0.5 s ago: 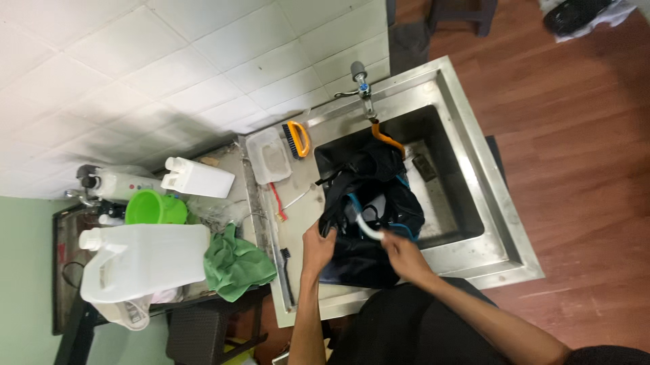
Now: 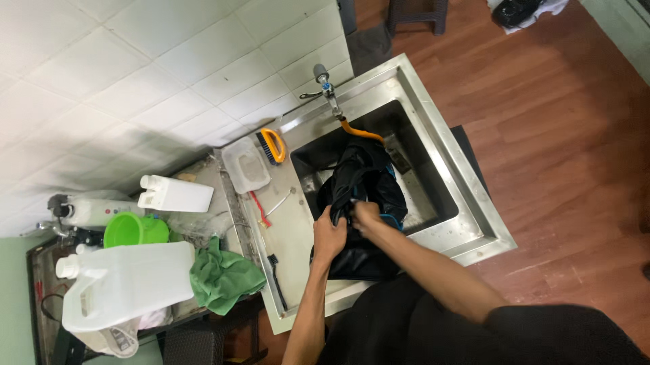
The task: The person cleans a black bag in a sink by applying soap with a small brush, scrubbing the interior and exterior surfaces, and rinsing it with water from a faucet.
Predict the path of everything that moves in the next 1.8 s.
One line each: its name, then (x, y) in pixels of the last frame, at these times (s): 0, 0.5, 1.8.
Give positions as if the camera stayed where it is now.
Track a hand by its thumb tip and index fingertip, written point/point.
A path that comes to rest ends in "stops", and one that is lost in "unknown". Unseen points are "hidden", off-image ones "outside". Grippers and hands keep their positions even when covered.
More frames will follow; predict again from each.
black bag with blue trim: (363, 208) (354, 217) (349, 229)
left hand: (342, 220)/(337, 207) (340, 222)/(339, 209) (321, 231)/(320, 217)
right hand: (354, 207)/(353, 213) (352, 210)/(351, 219) (350, 223)/(357, 229)

